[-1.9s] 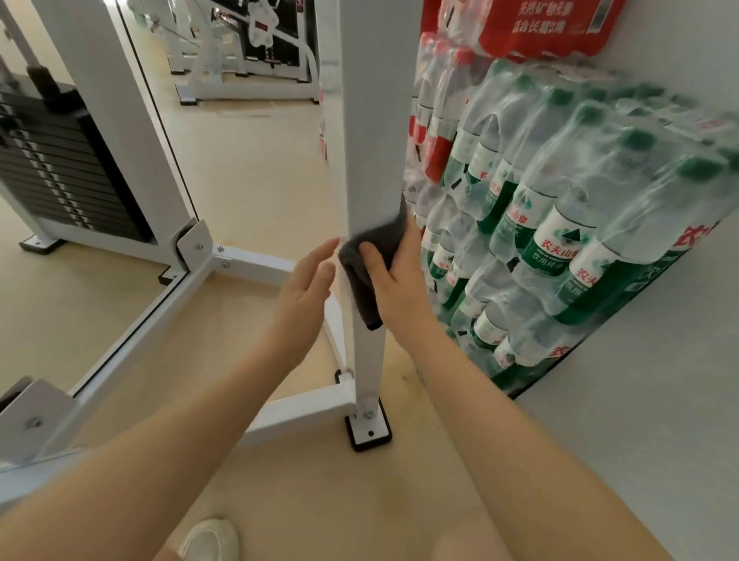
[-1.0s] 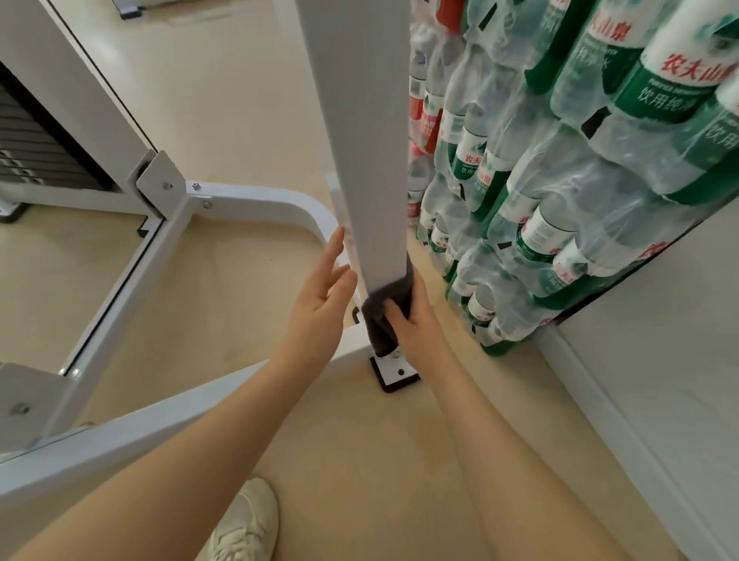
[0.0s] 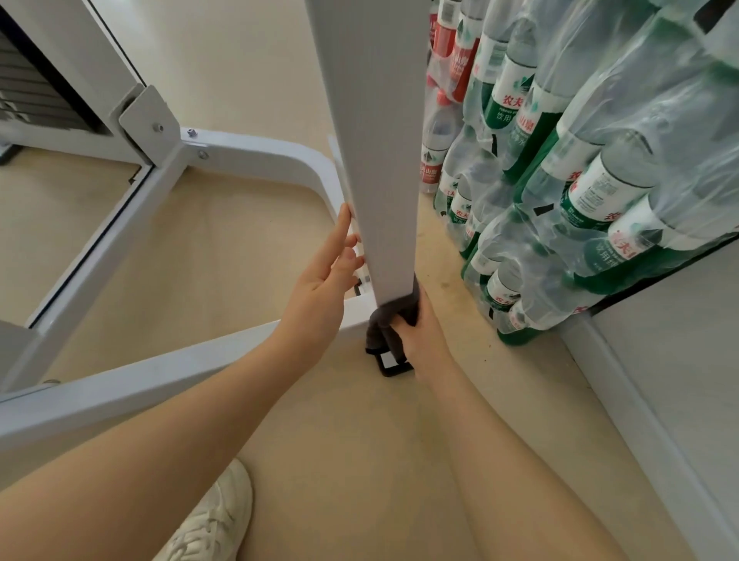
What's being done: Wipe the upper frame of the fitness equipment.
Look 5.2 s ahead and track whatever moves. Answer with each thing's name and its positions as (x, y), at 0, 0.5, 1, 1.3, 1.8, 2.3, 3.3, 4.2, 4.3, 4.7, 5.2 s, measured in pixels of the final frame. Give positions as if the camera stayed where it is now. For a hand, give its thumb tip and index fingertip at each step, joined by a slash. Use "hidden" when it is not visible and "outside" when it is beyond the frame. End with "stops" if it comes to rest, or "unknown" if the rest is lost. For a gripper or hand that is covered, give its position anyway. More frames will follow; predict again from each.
dark gray cleaning cloth: (388, 324) (392, 265) (389, 312) (384, 253) (373, 202) (384, 293) (364, 141) hidden hidden hidden hidden
left hand: (349, 243)/(349, 205) (342, 230)/(349, 200) (343, 241)/(354, 211) (299, 268)/(331, 234) (275, 280)/(309, 264) (311, 333)/(327, 302) (316, 239)/(305, 173) unknown
right hand: (386, 315)/(397, 275) (383, 265)/(399, 199) (397, 299)/(397, 258) (381, 248)/(424, 191) (378, 241)/(334, 207) (377, 330)/(367, 300) (382, 192)/(348, 145) unknown

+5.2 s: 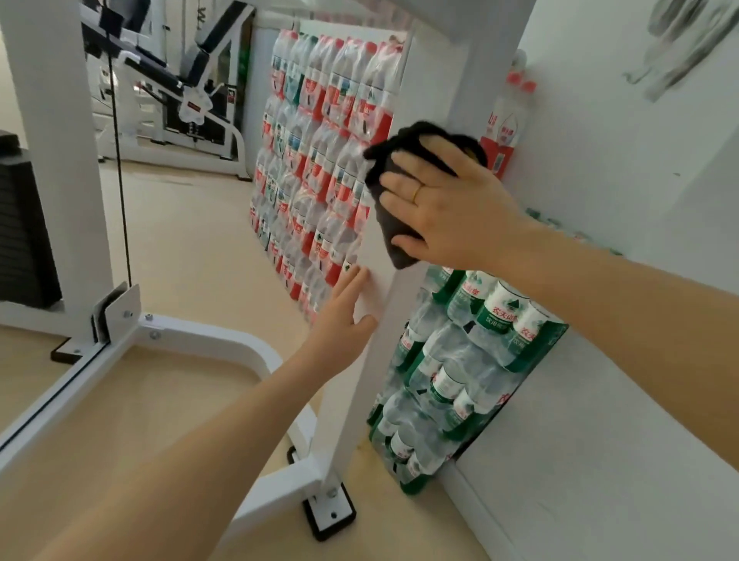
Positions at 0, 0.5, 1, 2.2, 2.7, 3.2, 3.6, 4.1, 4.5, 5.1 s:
dark gray cleaning cloth: (416, 179) (369, 327) (368, 355) (297, 472) (280, 479) (281, 478) (281, 494) (282, 486) (280, 481) (277, 487)
left hand: (369, 315)/(371, 261) (330, 413)/(341, 369) (306, 437)/(332, 397) (242, 505)/(251, 460) (248, 515)/(244, 464) (263, 495)/(259, 494) (280, 488)/(279, 479) (234, 488)/(239, 467) (243, 515)/(234, 487) (211, 527)/(211, 486)
right hand: (402, 229)/(412, 195) (357, 368)/(355, 336) (351, 388)/(346, 355) (278, 495)/(281, 466) (261, 505)/(264, 468) (264, 517)/(271, 485) (298, 471)/(284, 460) (270, 508)/(277, 491) (250, 487)/(251, 463) (266, 510)/(251, 466)

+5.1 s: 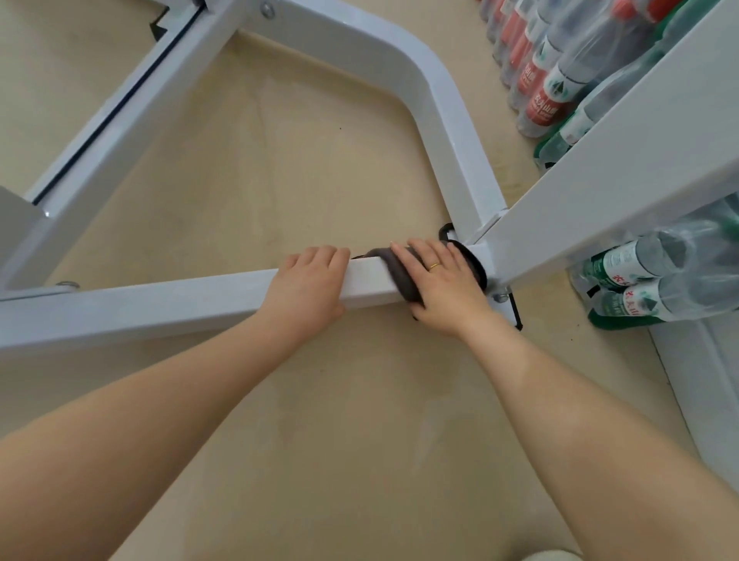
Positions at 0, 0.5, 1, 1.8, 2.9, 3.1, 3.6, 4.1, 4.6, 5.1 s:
dark gray cleaning cloth: (430, 272) (385, 278) (382, 279) (256, 295) (189, 299) (141, 307) (362, 282) (321, 286) (277, 291) (187, 306)
left hand: (344, 294)/(345, 246) (284, 304)/(282, 262) (271, 301)/(278, 250) (199, 334)/(188, 267) (57, 374)/(46, 312) (74, 370)/(47, 307) (167, 346)/(161, 287) (152, 351)/(162, 286) (138, 364)/(129, 294) (1, 407)/outside
right hand: (412, 293)/(397, 235) (356, 310)/(354, 253) (346, 302)/(344, 247) (238, 325)/(223, 271) (166, 330)/(152, 276) (97, 328)/(74, 267) (344, 313)/(340, 260) (297, 313)/(284, 260) (251, 331)/(245, 279) (181, 325)/(144, 273)

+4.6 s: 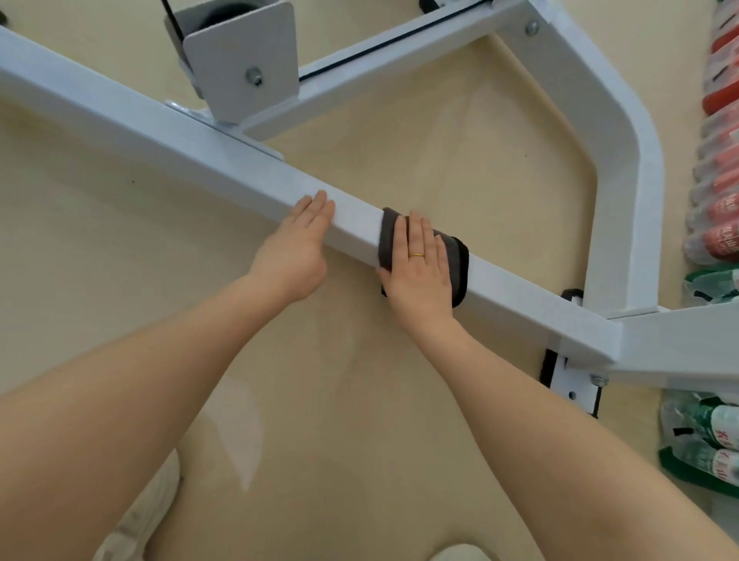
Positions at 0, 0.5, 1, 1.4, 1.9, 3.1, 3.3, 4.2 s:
dark gray cleaning cloth: (423, 256) (356, 225) (287, 189) (295, 200) (253, 179) (241, 72) (248, 83) (232, 6)
left hand: (303, 246)/(328, 190) (203, 216)/(205, 153) (147, 171)/(163, 112) (128, 165)/(148, 107) (129, 163)/(149, 110) (133, 106)/(184, 27) (133, 94)/(181, 13) (188, 69)/(129, 23)
right hand: (383, 275)/(403, 231) (341, 236)/(343, 180) (271, 207)/(274, 147) (284, 211)/(291, 157) (282, 170)/(294, 159) (224, 54)/(224, 39) (301, 58)/(283, 46) outside/(231, 9)

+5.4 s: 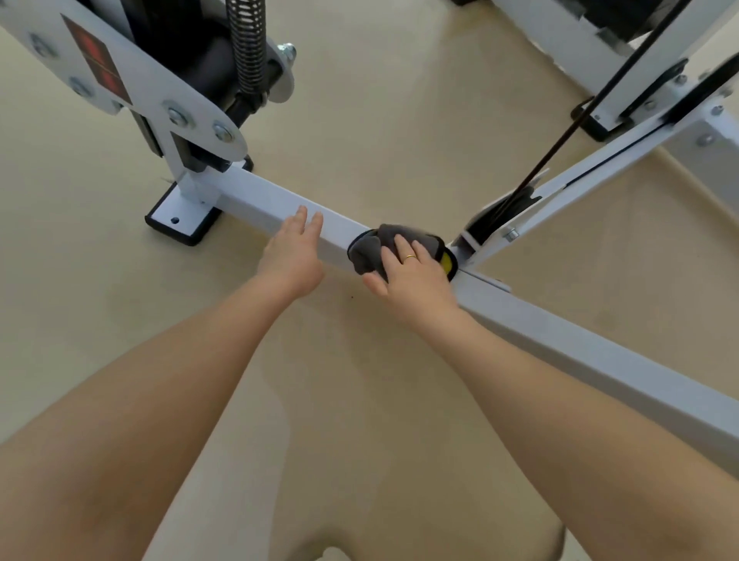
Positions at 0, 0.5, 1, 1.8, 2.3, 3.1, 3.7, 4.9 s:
dark gray cleaning cloth: (398, 251) (356, 239) (330, 233) (307, 221) (374, 252) (399, 274) (372, 255) (184, 83)
left hand: (304, 251)/(313, 204) (294, 252)/(305, 207) (266, 251)/(268, 200) (218, 259)/(221, 209) (291, 267)/(307, 215) (310, 277)/(329, 223) (295, 265)/(314, 221) (135, 165)/(101, 75)
right hand: (366, 271)/(383, 254) (359, 262)/(356, 234) (318, 251)/(322, 215) (291, 230)/(304, 189) (379, 278)/(371, 227) (408, 290)/(389, 283) (382, 291)/(377, 281) (211, 143)/(170, 102)

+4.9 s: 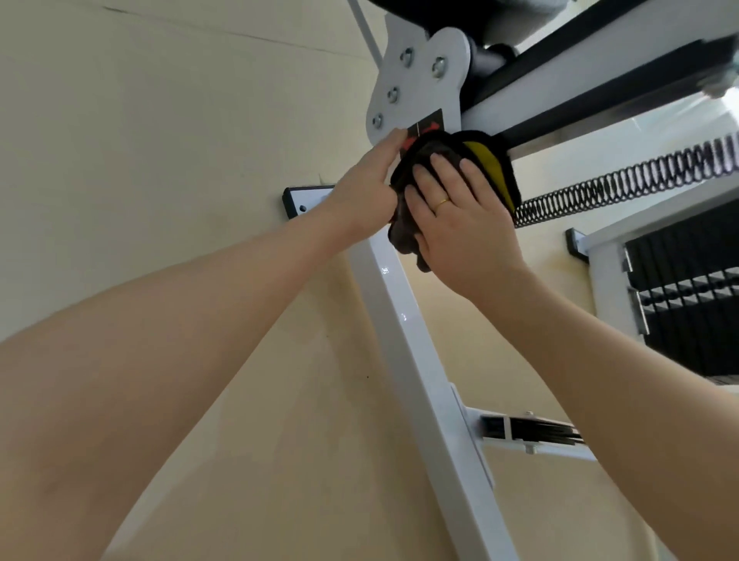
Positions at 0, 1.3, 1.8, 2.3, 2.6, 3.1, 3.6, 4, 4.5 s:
dark gray cleaning cloth: (450, 185) (387, 160) (348, 198) (354, 206) (344, 168) (438, 156) (522, 126) outside outside
left hand: (389, 201)/(415, 141) (287, 218)/(302, 198) (293, 228)/(299, 204) (282, 229)/(293, 208) (298, 256)/(311, 221) (356, 217)/(385, 154) (417, 206)/(463, 127) (470, 169)/(534, 69) (546, 145)/outside
right hand: (426, 223)/(427, 182) (358, 189)/(350, 148) (334, 221)/(329, 191) (334, 224)/(336, 206) (354, 160)/(349, 163) (429, 186)/(440, 159) (513, 137)/(506, 126) outside outside

